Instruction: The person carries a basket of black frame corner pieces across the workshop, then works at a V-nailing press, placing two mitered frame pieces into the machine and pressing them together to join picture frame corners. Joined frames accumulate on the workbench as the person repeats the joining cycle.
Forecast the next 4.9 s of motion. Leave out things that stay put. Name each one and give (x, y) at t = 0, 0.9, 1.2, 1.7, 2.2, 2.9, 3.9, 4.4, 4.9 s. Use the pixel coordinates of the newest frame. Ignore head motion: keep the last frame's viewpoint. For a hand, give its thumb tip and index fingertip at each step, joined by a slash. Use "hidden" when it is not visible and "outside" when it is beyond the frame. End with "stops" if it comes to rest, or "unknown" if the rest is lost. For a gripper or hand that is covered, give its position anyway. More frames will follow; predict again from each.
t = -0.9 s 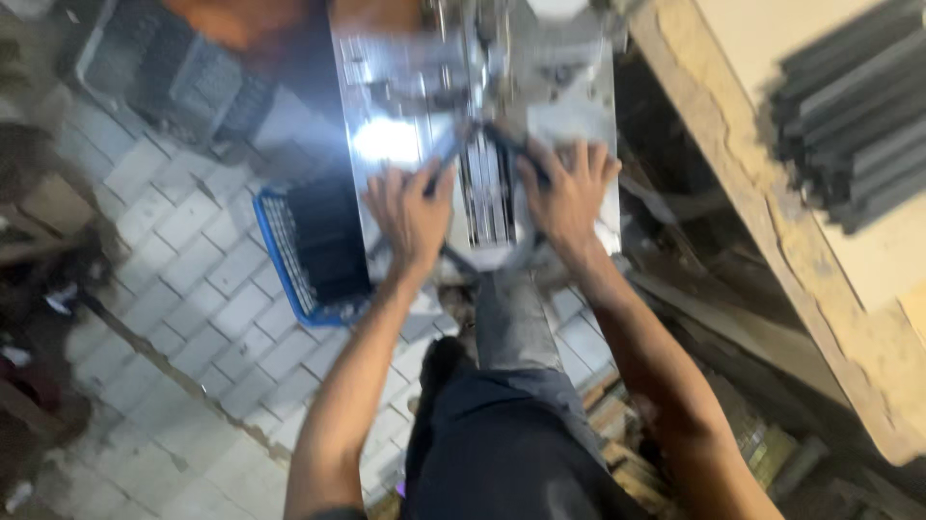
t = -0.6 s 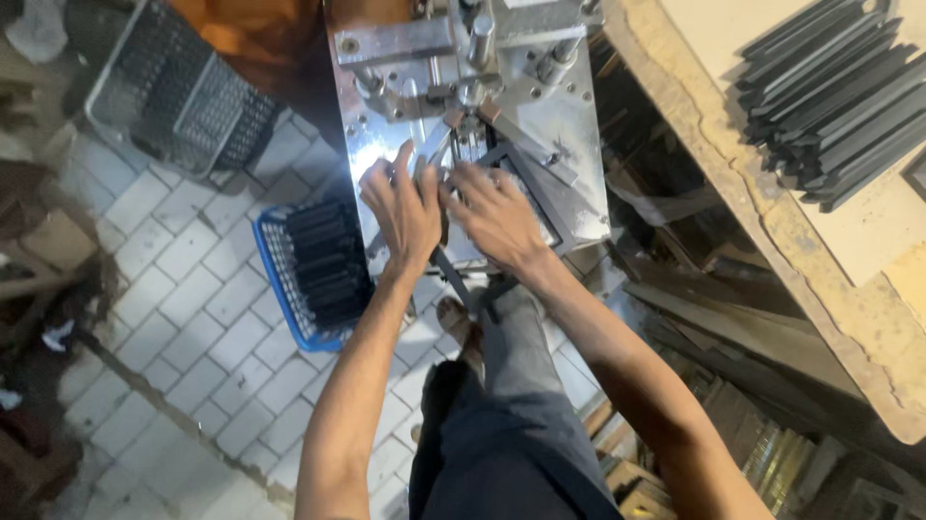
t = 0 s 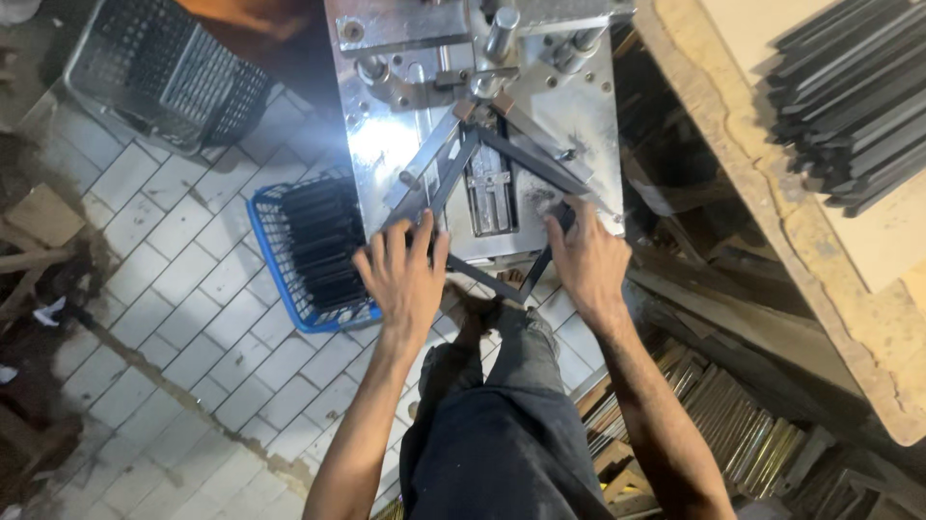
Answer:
black square picture frame: (499, 214) (486, 208) (485, 208) (491, 206) (491, 207) (487, 205) (476, 208) (709, 243) outside
left hand: (444, 238)/(426, 218) (450, 185)/(438, 164) (449, 185)/(438, 165) (449, 179)/(437, 161) (449, 178)/(436, 160) (445, 174)/(434, 159) (440, 191)/(422, 178) (657, 279)/(634, 243) (798, 206)/(854, 153)
right hand: (550, 220)/(570, 198) (525, 172)/(522, 144) (525, 173)/(521, 144) (525, 170)/(523, 143) (522, 163)/(521, 143) (523, 179)/(526, 154) (515, 211)/(538, 168) (685, 316)/(690, 294) (909, 239)/outside

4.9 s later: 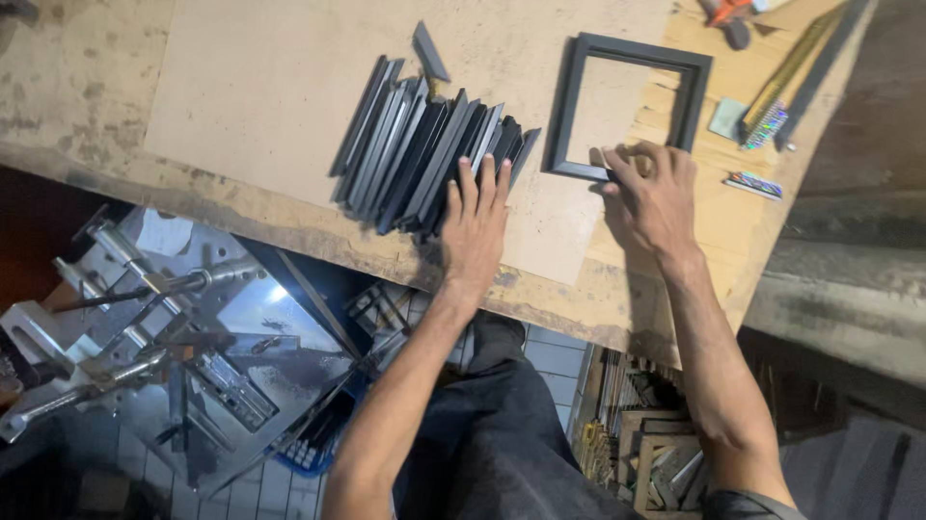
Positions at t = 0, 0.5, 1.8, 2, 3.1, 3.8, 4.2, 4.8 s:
black mitered frame strip: hidden (443, 152) (293, 392) (248, 444) (224, 383) (213, 386) (217, 385) (216, 370)
black mitered frame strip: hidden (490, 173) (417, 330) (371, 367) (288, 336) (265, 333) (272, 331) (257, 329)
left hand: (511, 213)/(502, 163) (469, 210)/(456, 193) (279, 425)/(303, 394) (237, 482)/(262, 453) (233, 412)/(219, 407) (230, 398)/(207, 392) (234, 398)/(215, 392) (232, 386)/(214, 379)
right hand: (607, 187)/(609, 154) (513, 208)/(510, 176) (423, 330)/(409, 323) (373, 390)/(352, 363) (327, 345)/(297, 338) (299, 339)/(268, 335) (301, 334)/(275, 328) (291, 334)/(260, 329)

